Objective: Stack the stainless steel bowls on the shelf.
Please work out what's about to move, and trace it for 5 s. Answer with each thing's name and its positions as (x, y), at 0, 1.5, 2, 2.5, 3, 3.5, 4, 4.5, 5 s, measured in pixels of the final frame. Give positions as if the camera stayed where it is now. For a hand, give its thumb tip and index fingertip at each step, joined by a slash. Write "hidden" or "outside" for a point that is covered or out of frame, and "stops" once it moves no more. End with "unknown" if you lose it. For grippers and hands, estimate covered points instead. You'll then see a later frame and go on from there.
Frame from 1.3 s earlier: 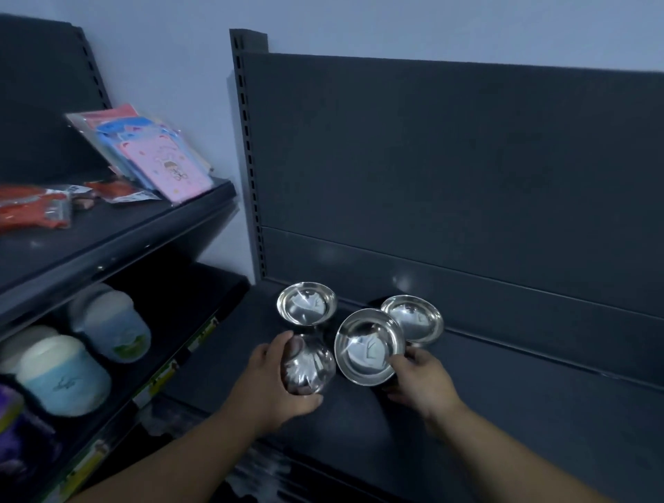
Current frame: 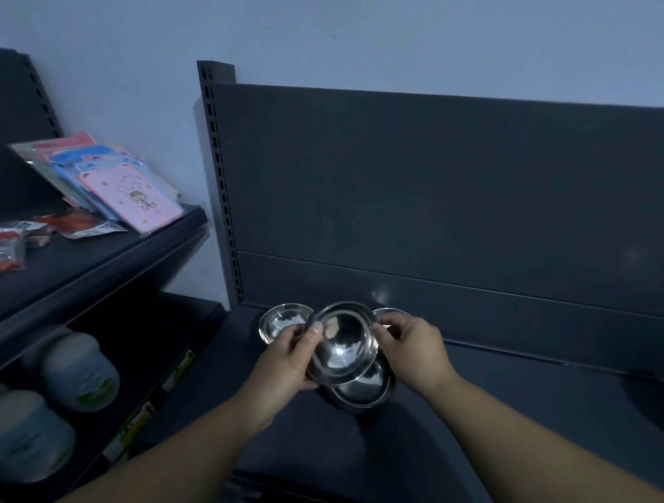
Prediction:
stainless steel bowl: (341, 343) (359, 365) hidden hidden hidden hidden hidden hidden hidden
stainless steel bowl: (391, 316) (392, 297) (366, 341) (367, 355) hidden hidden hidden hidden hidden
stainless steel bowl: (284, 323) (294, 324) (289, 325) (294, 303) (368, 341) (378, 343) (375, 346) (371, 345) hidden
stack of steel bowls: (362, 388) (362, 388) (362, 388) (362, 388) (362, 388) (362, 388) (365, 370) (367, 360) (390, 362)
left hand: (322, 324)/(324, 327) (288, 334)/(274, 335) (282, 340)/(279, 344) (278, 323)/(283, 322) (330, 347)/(341, 345) (338, 351)/(338, 338) (345, 359)/(335, 335) (351, 348)/(341, 336) (380, 356)/(377, 339)
right hand: (374, 325)/(367, 328) (416, 310)/(408, 315) (402, 338)/(393, 348) (395, 348)/(396, 359) (413, 345)/(405, 361) (400, 351)/(398, 354) (398, 346)/(402, 331) (404, 334)/(394, 338) (430, 351)/(413, 351)

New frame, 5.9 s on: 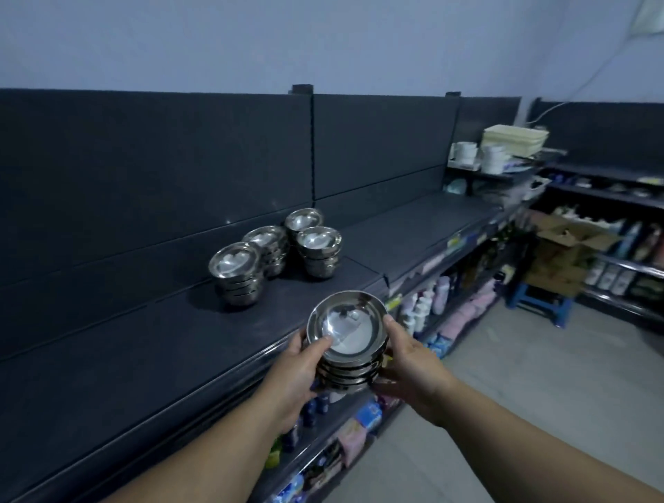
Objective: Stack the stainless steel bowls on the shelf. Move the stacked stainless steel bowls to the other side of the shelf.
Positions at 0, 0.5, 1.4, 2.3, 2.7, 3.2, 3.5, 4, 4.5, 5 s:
stack of steel bowls: (348, 339) (423, 296) (512, 238) (470, 189) (449, 185) (443, 182) stops
left hand: (333, 335)/(332, 326) (413, 285)/(408, 280) (508, 230)/(497, 226) (466, 182)/(460, 183) (449, 179)/(443, 178) (446, 181)/(439, 180) (445, 181)/(434, 184) (476, 215)/(456, 219) (548, 352)/(534, 367) (476, 387)/(459, 409)
right hand: (381, 314)/(366, 319) (447, 281)/(437, 288) (531, 227)/(524, 230) (481, 179)/(476, 184) (458, 176)/(453, 181) (455, 172)/(445, 178) (455, 175)/(443, 181) (472, 216)/(466, 211) (500, 305)/(482, 305) (432, 330)/(407, 330)

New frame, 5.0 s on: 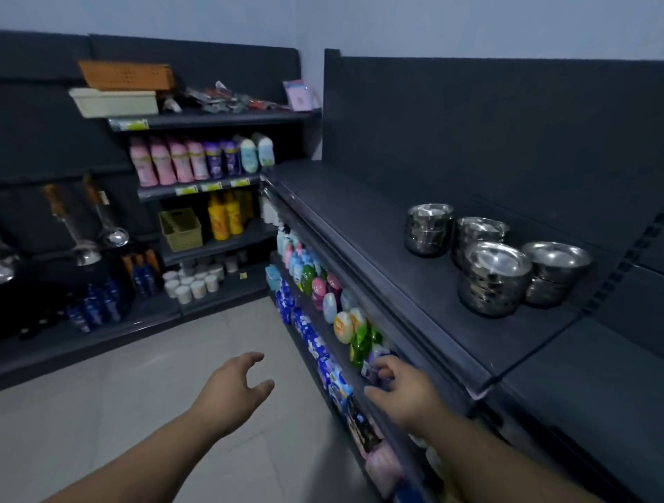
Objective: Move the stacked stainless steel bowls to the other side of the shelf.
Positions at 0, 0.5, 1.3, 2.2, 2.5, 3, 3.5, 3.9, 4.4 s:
stack of steel bowls: (428, 228) (428, 228) (424, 219) (468, 337) outside outside outside hidden hidden
left hand: (272, 378)/(262, 350) (365, 258)/(359, 244) (409, 208)/(417, 220) (449, 297)/(465, 324) outside outside outside outside outside
right hand: (365, 388)/(372, 364) (411, 275)/(426, 259) (425, 210)/(444, 232) (463, 341)/(505, 368) outside unknown

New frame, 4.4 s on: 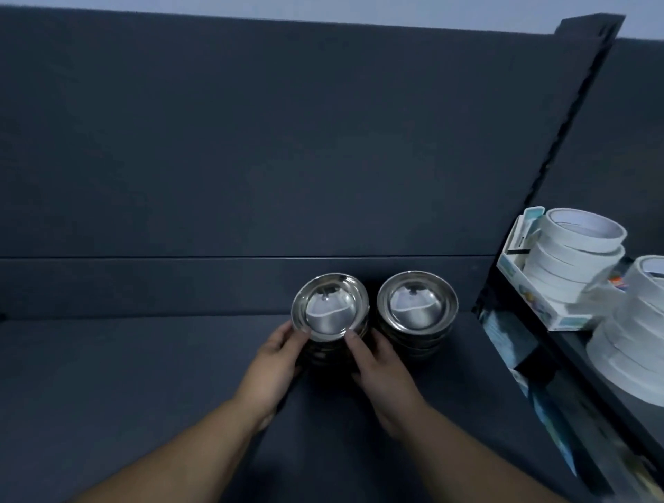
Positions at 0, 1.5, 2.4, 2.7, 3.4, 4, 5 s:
right hand: (342, 332)/(350, 323) outside outside outside outside outside outside

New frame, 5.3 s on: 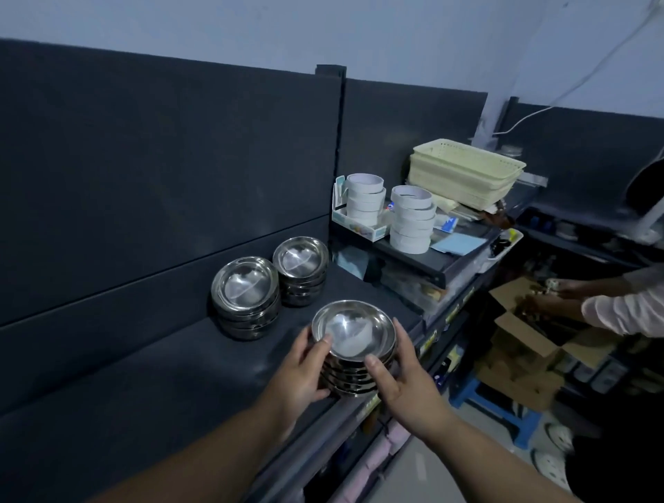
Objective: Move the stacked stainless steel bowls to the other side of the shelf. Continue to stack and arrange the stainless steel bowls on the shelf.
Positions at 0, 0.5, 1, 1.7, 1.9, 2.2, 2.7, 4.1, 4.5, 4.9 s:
stack of steel bowls: (353, 345) (345, 297) stops
left hand: (329, 333)/(319, 317) (332, 295)/(324, 284) (342, 292)/(329, 285) outside unknown
right hand: (365, 358)/(390, 314) (360, 301)/(365, 271) (365, 322)/(360, 282) outside outside unknown

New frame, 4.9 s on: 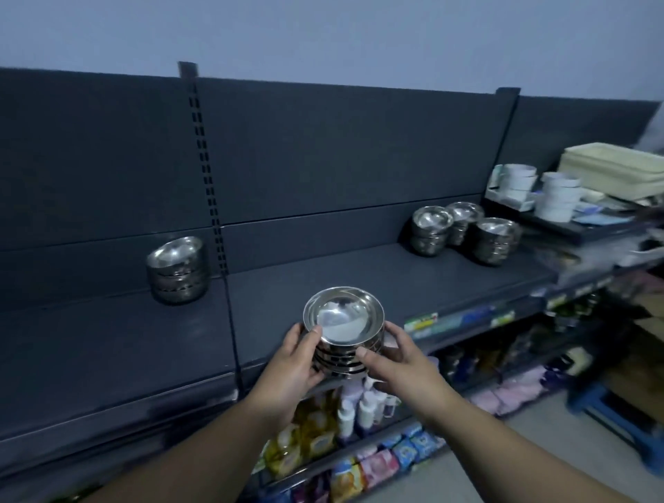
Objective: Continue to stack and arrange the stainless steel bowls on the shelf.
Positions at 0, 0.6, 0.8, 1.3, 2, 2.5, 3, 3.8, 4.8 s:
stack of steel bowls: (344, 330) (450, 288) (428, 257) (394, 236) (382, 230) stops
left hand: (322, 324)/(321, 315) (437, 280)/(437, 276) (414, 248)/(410, 244) (386, 231)/(383, 226) (385, 236)/(379, 236) (355, 303)/(327, 297) outside (115, 347)/(81, 339) (173, 297)/(159, 266)
right hand: (355, 351)/(375, 319) (464, 293)/(474, 286) (439, 258)/(450, 253) (401, 237)/(407, 234) (399, 250)/(398, 243) (378, 296)/(370, 285) (269, 457)/(257, 434) (201, 302)/(205, 284) (180, 296)/(208, 266)

